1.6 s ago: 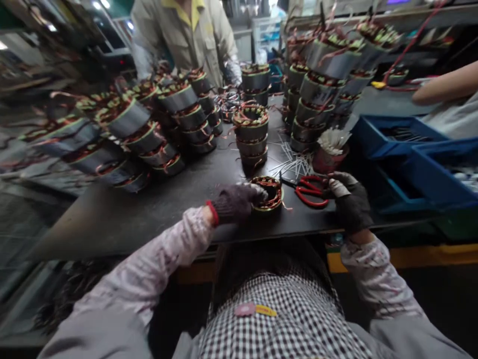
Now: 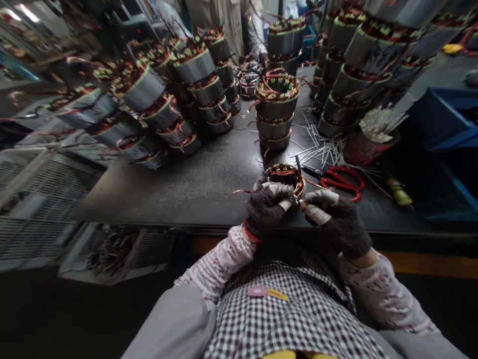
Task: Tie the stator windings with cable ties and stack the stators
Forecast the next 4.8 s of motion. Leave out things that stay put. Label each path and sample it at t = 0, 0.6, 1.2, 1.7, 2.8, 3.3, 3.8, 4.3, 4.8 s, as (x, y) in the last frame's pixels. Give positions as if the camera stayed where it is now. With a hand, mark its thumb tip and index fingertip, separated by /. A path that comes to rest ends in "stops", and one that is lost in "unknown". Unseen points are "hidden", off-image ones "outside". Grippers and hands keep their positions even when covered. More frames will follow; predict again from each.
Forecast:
white cable tie: hidden hidden hidden hidden hidden hidden hidden (304, 219) (302, 206)
left hand: (293, 195)/(293, 196) (294, 196)/(296, 192) (298, 209)/(299, 193) (275, 201)/(283, 199) (274, 176)/(279, 167) (291, 205)/(291, 202) (289, 192)/(290, 185) (289, 193)/(289, 183) (292, 194)/(293, 197)
right hand: (298, 201)/(298, 200) (302, 198)/(296, 199) (300, 170)/(299, 172) (291, 186)/(292, 171) (373, 140)/(377, 142) unknown

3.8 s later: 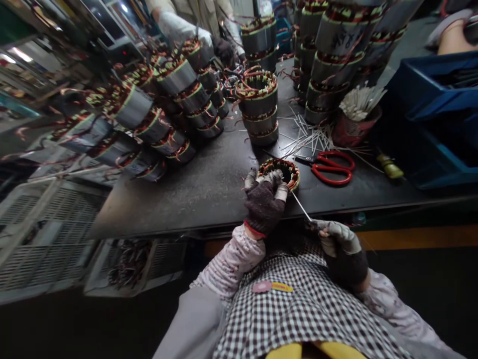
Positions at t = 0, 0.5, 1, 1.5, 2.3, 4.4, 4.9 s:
white cable tie: hidden (297, 205) (293, 193) (291, 190) hidden (276, 141) (275, 138)
left hand: (281, 182)/(281, 176) (282, 184)/(281, 174) (284, 183)/(286, 186) (290, 187)/(291, 187) (287, 189)/(288, 185) (276, 186)/(277, 170) (276, 182)/(277, 167)

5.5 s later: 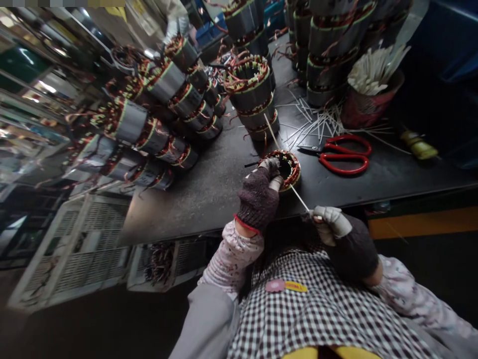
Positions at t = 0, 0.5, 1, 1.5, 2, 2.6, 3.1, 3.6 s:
white cable tie: (300, 198) (291, 186) (292, 187) (292, 188) (289, 184) (288, 184) (291, 185) hidden
left hand: (278, 176)/(279, 161) (278, 176)/(277, 162) (284, 182)/(285, 177) (287, 182)/(290, 178) (287, 183)/(290, 179) (288, 183)/(290, 179) (288, 184)/(291, 181) (290, 184)/(286, 173)
right hand: (316, 223)/(305, 216) (306, 207)/(294, 203) (293, 186)/(298, 183) (290, 183)/(294, 185) (286, 188)/(291, 188) (286, 188)/(291, 188) (287, 185)/(288, 185) unknown

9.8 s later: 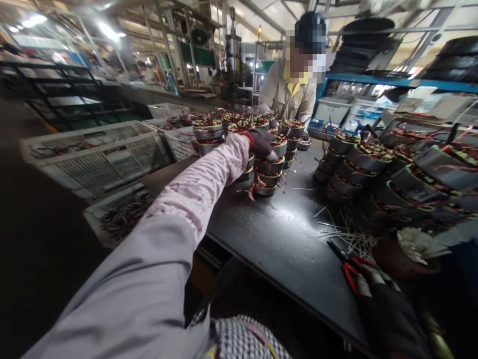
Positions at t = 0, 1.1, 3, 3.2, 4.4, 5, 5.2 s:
copper-wound stator: (273, 146) (302, 247) stops
red-handled scissors: (351, 269) (372, 277) stops
white cable tie: hidden hidden hidden hidden (312, 294) (312, 267) (310, 260)
left hand: (277, 150)/(273, 141) (277, 226)/(282, 205) unknown
right hand: (359, 273)/(353, 251) (328, 244)/(330, 244) (393, 277)/(396, 273) (414, 263)/(427, 262) (315, 341)/(315, 326) (314, 270)/(312, 266) (312, 265)/(308, 262)

